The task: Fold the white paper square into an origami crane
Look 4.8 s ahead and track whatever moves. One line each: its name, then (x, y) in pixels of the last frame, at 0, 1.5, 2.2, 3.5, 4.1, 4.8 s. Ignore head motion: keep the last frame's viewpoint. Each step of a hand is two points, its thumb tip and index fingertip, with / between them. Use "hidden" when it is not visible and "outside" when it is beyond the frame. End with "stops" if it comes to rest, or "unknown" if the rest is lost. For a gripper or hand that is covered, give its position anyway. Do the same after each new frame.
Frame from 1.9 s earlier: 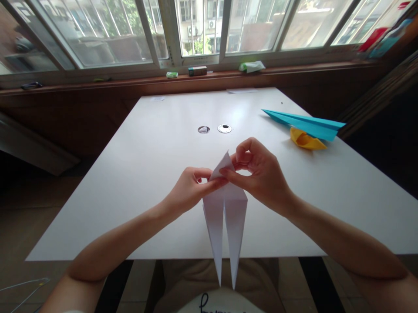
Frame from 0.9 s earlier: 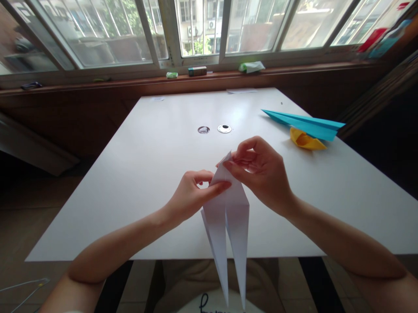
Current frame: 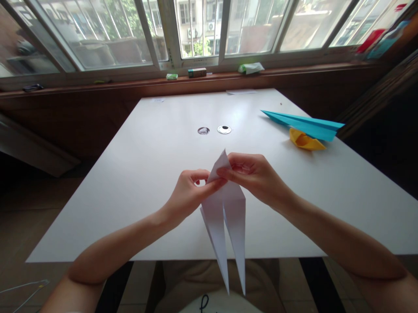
white folded origami paper: (225, 204) (224, 204) (225, 196) (236, 213) stops
left hand: (227, 180)/(223, 190) (227, 180)/(224, 190) (223, 176)/(221, 177) (221, 180)/(223, 175) (219, 177)/(219, 175) (220, 174)/(215, 177)
right hand: (217, 170)/(220, 177) (223, 166)/(232, 160) (219, 170)/(228, 153) (221, 188)/(223, 171) (223, 189)/(226, 172) (222, 188)/(228, 173)

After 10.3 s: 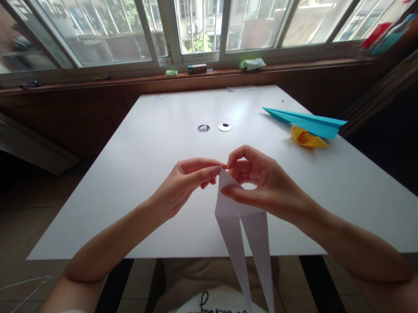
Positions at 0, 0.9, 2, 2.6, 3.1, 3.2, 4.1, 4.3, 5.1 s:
white folded origami paper: (240, 221) (242, 223) (242, 223) (243, 222) (244, 222) (243, 222) (243, 219) (241, 217) (237, 208)
left hand: (220, 168)/(224, 170) (221, 172)/(225, 170) (219, 169)/(223, 171) (223, 172)/(219, 176) (220, 167)/(216, 176) (224, 172)/(219, 176) (214, 164)/(211, 172) (216, 165)/(214, 173) (219, 170)/(217, 174)
right hand: (225, 189)/(230, 172) (225, 194)/(231, 174) (226, 193)/(231, 174) (225, 193)/(230, 174) (223, 191)/(229, 174) (223, 191)/(230, 173) (222, 193)/(228, 175) (222, 191)/(229, 173) (222, 181)/(233, 163)

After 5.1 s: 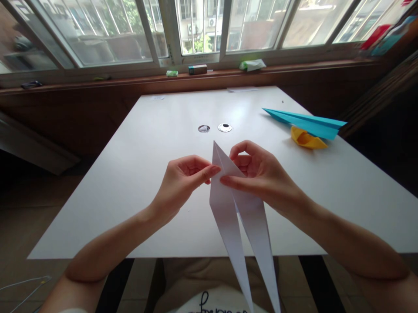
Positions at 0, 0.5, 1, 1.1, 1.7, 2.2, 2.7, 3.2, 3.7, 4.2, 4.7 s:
white folded origami paper: (237, 207) (239, 205) (240, 200) (240, 201) (223, 174) (214, 180) (216, 196) stops
left hand: (220, 170)/(217, 173) (224, 171)/(217, 175) (223, 171)/(219, 176) (223, 172)/(218, 177) (216, 167)/(211, 169) (209, 176)/(207, 177) (209, 191)/(208, 195) (207, 185)/(209, 179) (209, 190)/(215, 189) (213, 215)/(215, 190) (212, 214)/(216, 191)
right hand: (222, 180)/(233, 162) (225, 179)/(238, 159) (230, 170)/(245, 154) (230, 168)/(247, 154) (221, 161)/(225, 153) (219, 175)/(217, 175) (224, 191)/(221, 187) (224, 186)/(224, 176) (226, 187)/(221, 188) (233, 203)/(222, 190) (231, 205)/(220, 192)

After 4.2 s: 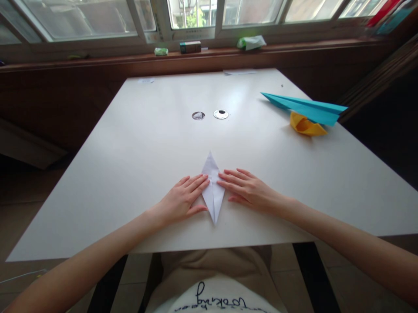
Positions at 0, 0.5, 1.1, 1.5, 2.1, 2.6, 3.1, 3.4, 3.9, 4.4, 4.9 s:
left hand: (207, 209)/(210, 182) (207, 209)/(211, 183) (200, 200)/(205, 181) (214, 207)/(217, 178) (212, 203)/(216, 180) unknown
right hand: (229, 196)/(217, 183) (228, 198)/(216, 184) (232, 204)/(222, 188) (232, 205)/(221, 195) (227, 192)/(218, 190) (223, 191)/(218, 189) (223, 192)/(219, 192) (223, 192)/(219, 192) (223, 193)/(219, 194) (222, 197)/(214, 192) (221, 198)/(215, 191)

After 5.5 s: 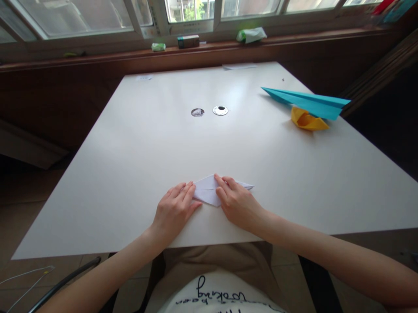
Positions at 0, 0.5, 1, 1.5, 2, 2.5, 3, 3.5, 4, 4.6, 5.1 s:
white folded origami paper: (213, 190) (213, 190) (213, 190) (212, 190) (211, 190) (215, 191) (216, 191) (220, 195) (219, 195) (217, 203) (218, 202)
left hand: (200, 202)/(196, 187) (188, 202)/(186, 184) (218, 223)/(207, 189) (196, 217)/(189, 190) (200, 206)/(200, 186) (213, 206)/(212, 185) (215, 207)/(212, 185) (225, 214)/(215, 196) (212, 213)/(219, 200) (203, 214)/(215, 205) (221, 213)/(221, 194)
right hand: (224, 195)/(218, 191) (225, 195)/(219, 193) (221, 197)/(217, 193) (223, 197)/(218, 192) (222, 196)/(216, 191) (228, 196)/(221, 185) (237, 202)/(238, 181) (238, 213)/(230, 202) (234, 207)/(222, 201) (235, 213)/(220, 207) (235, 214)/(219, 208)

